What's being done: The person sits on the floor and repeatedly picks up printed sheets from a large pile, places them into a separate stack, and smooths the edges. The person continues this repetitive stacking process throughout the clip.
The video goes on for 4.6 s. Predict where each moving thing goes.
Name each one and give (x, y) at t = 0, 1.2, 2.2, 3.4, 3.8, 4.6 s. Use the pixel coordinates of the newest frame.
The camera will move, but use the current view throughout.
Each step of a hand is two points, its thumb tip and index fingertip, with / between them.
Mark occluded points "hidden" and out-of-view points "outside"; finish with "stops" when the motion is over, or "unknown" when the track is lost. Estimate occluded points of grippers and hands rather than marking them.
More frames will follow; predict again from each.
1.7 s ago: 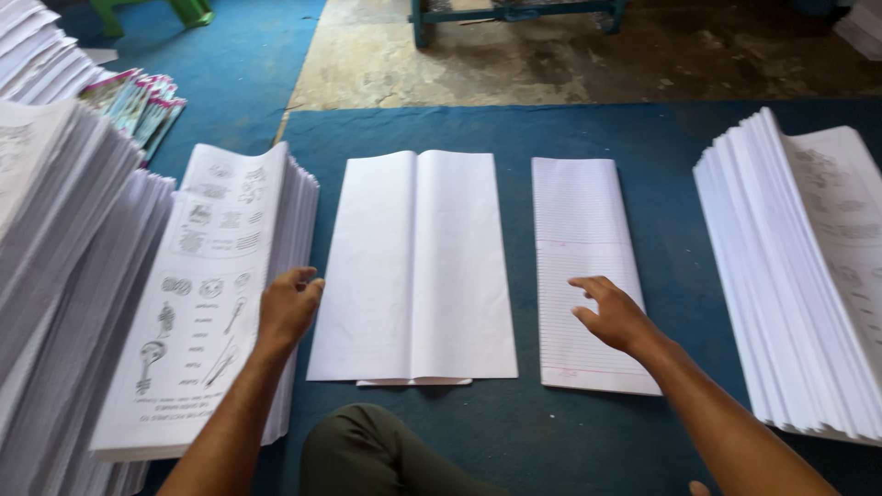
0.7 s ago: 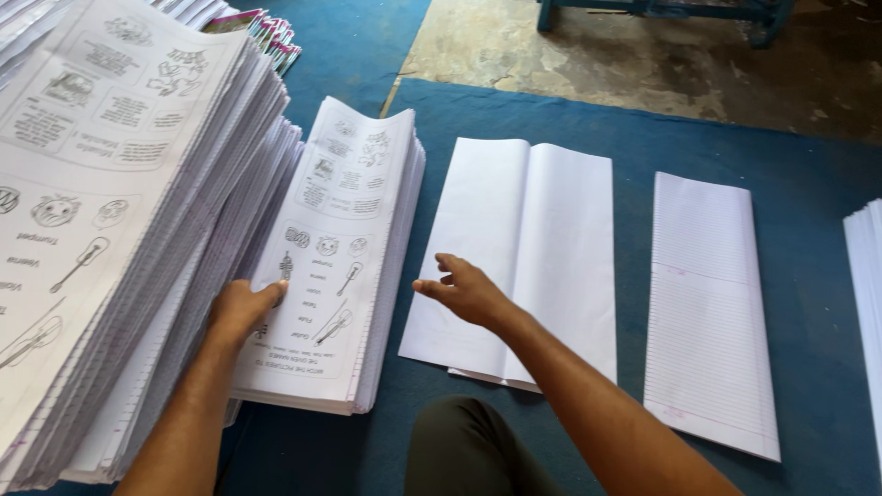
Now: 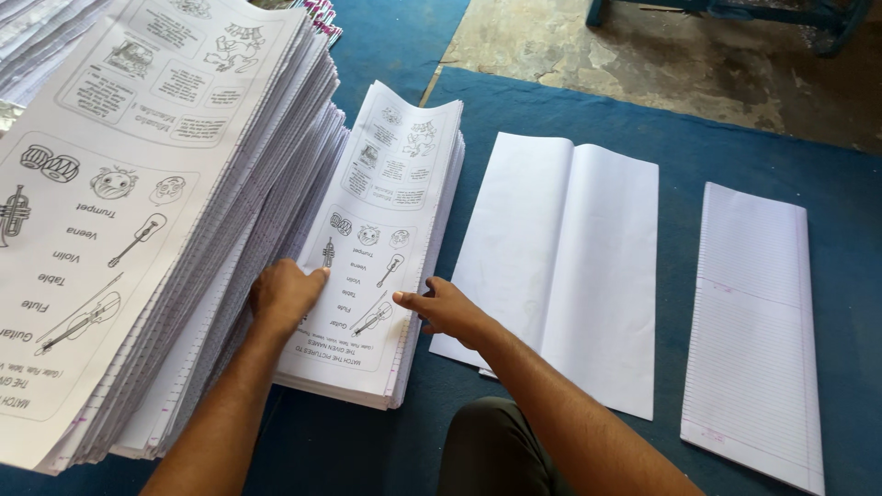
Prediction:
bundle of folded printed sheets: (372, 231) (401, 238) (476, 232) (739, 268) (862, 314) outside
left hand: (326, 272)/(302, 286) (372, 278)/(371, 293) (419, 222)/(424, 233) (653, 199)/(634, 203) (800, 228)/(771, 230) outside/(848, 301)
right hand: (397, 294)/(422, 290) (446, 289)/(454, 300) (524, 264)/(531, 252) (808, 351)/(805, 327) outside outside

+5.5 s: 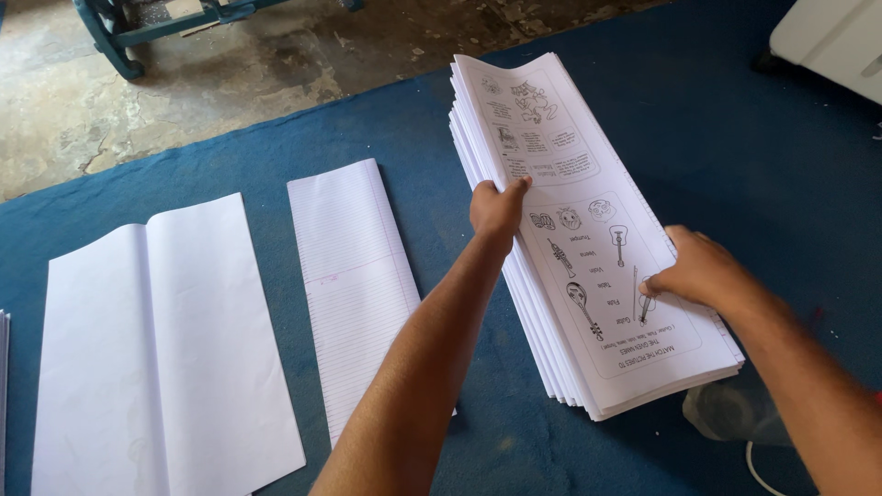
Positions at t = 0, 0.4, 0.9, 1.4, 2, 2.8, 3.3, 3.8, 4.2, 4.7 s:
left hand: (525, 181)/(510, 192) (540, 185)/(491, 171) (551, 202)/(524, 126) (561, 206)/(506, 149) (558, 205)/(502, 151) (555, 202)/(508, 147) (570, 240)/(544, 193) (575, 237)/(543, 192) (563, 237)/(544, 191) (564, 254)/(541, 209)
right hand: (643, 290)/(661, 240) (645, 289)/(660, 214) (641, 291)/(659, 217) (643, 291)/(660, 218) (643, 291)/(658, 219) (638, 288)/(650, 218) (630, 281)/(648, 210) (593, 263)/(598, 244) (593, 262)/(595, 248) (595, 256)/(596, 243)

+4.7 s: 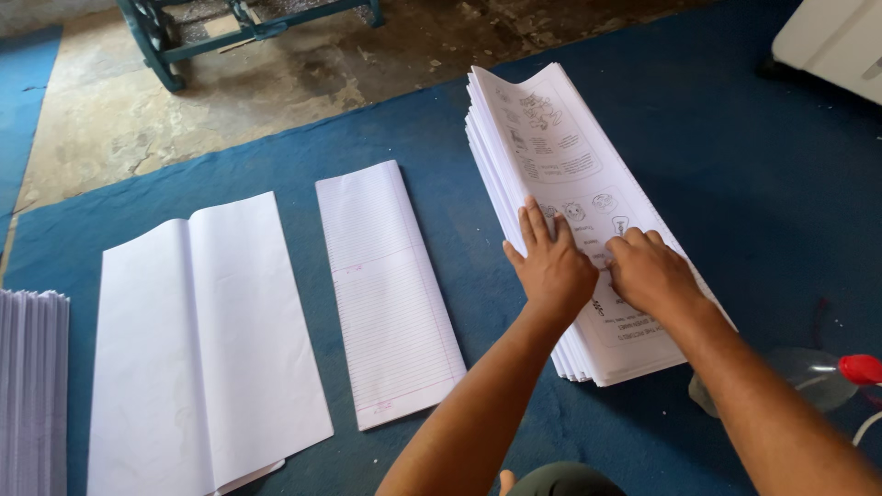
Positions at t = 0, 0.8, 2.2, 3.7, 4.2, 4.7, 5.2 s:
left hand: (578, 260)/(554, 217) (590, 258)/(571, 214) (424, 366)/(419, 350) (183, 367)/(161, 352) (79, 456)/(31, 446) (84, 489)/outside (98, 492)/outside
right hand: (608, 262)/(609, 250) (606, 267)/(605, 254) (483, 333)/(479, 310) (460, 308)/(459, 273) (349, 320)/(355, 286) (252, 364)/(270, 329) (217, 420)/(251, 375)

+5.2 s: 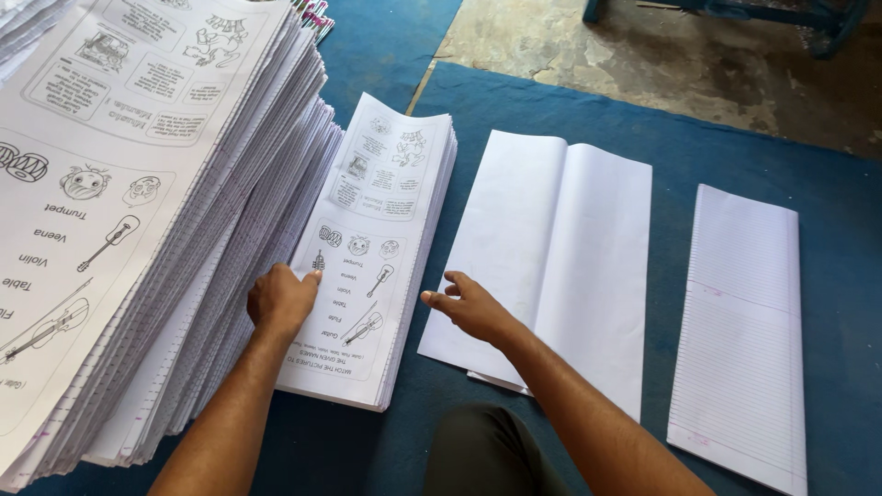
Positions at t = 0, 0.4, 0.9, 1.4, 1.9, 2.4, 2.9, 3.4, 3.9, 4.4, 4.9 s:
bundle of folded printed sheets: (358, 242) (361, 247) (387, 249) (411, 238) (452, 237) (510, 254) (579, 254) (708, 246) (835, 273) outside outside
left hand: (317, 277)/(295, 287) (324, 282)/(315, 294) (356, 280)/(360, 295) (389, 268)/(387, 283) (410, 242)/(421, 258) (450, 241)/(449, 248) (513, 220)/(504, 227) (633, 192)/(622, 201) (758, 199)/(740, 209) (870, 234)/(841, 243) outside/(861, 282)
right hand: (424, 292)/(450, 276) (426, 301)/(453, 289) (433, 306)/(450, 307) (457, 302)/(479, 295) (515, 280)/(522, 259) (583, 302)/(584, 272) (646, 327)/(646, 292) (784, 345)/(784, 312) outside outside outside

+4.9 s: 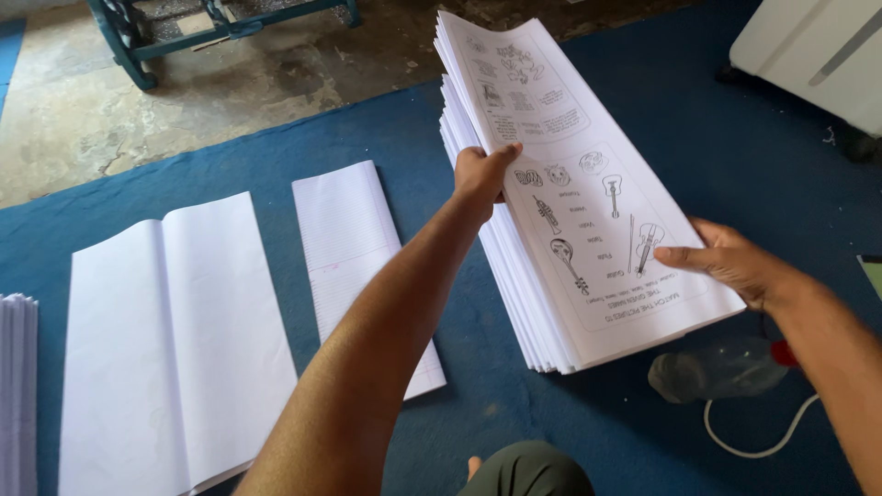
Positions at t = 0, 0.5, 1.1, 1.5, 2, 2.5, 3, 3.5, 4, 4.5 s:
bundle of folded printed sheets: (568, 185) (556, 208) (559, 205) (561, 206) (562, 206) (561, 205) (563, 206) (556, 196) stops
left hand: (516, 146)/(505, 162) (511, 175)/(496, 192) (525, 170)/(506, 184) (524, 173)/(504, 188) (528, 165)/(508, 185) (570, 224)/(542, 168) (572, 232)/(542, 183) (577, 224)/(549, 186) (442, 215)/(440, 197) (231, 320)/(231, 301)
right hand: (659, 253)/(656, 231) (639, 280)/(635, 257) (648, 276)/(649, 255) (643, 283)/(654, 262) (632, 283)/(651, 212) (630, 277)/(650, 206) (642, 277)/(661, 210) (607, 253)/(625, 194) (471, 268)/(472, 237) (438, 299)/(432, 268)

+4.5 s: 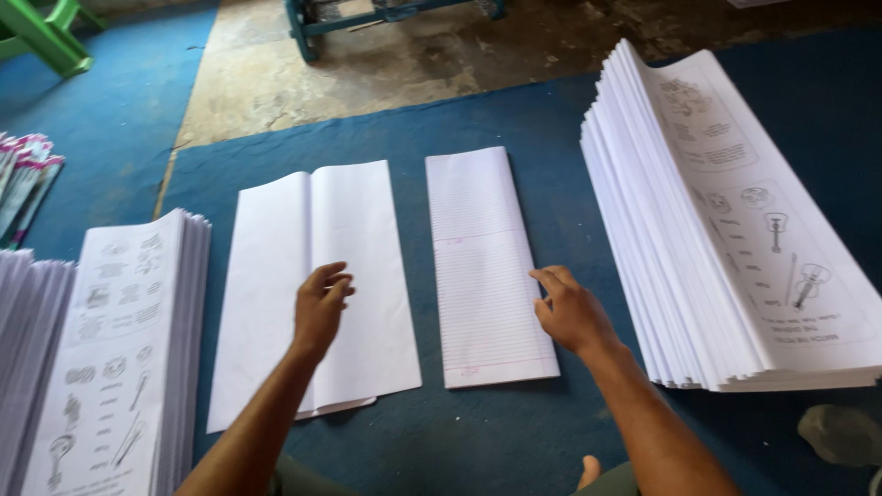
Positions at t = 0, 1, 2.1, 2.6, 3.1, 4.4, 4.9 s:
bundle of folded printed sheets: (110, 361) (110, 361) (110, 361) (110, 361) (110, 361) (142, 380) (143, 383)
left hand: (343, 282)/(344, 265) (309, 310)/(299, 292) (297, 300)/(284, 288) (246, 317)/(237, 302) (170, 388)/(135, 376) (208, 425)/(199, 438) (216, 415)/(226, 425)
right hand: (535, 301)/(534, 270) (586, 294)/(583, 256) (571, 294)/(561, 255) (487, 293)/(478, 252) (374, 324)/(371, 280) (285, 407)/(326, 367) (286, 404)/(317, 385)

